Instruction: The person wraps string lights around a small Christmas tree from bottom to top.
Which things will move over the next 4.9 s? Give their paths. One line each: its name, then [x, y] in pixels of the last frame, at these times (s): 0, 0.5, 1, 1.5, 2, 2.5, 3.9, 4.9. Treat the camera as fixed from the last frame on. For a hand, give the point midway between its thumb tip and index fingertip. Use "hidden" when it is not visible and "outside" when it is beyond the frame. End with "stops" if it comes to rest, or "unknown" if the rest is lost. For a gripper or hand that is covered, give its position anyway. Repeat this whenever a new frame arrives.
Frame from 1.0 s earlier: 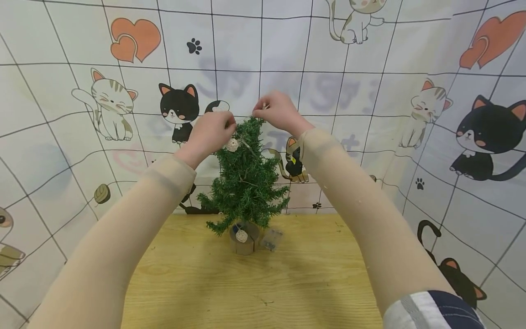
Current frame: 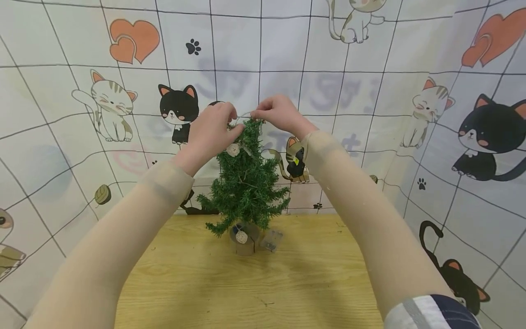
left hand: [242, 126] [242, 156] [238, 142] [239, 137] [241, 151] [238, 194] [224, 192] [254, 163]
right hand: [256, 117] [253, 114] [258, 120] [266, 110] [269, 123] [262, 146] [261, 154] [262, 156]

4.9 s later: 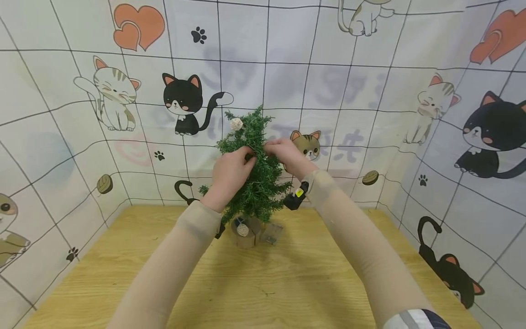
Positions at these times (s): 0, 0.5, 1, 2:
left hand: [259, 156] [255, 162] [259, 170] [253, 172]

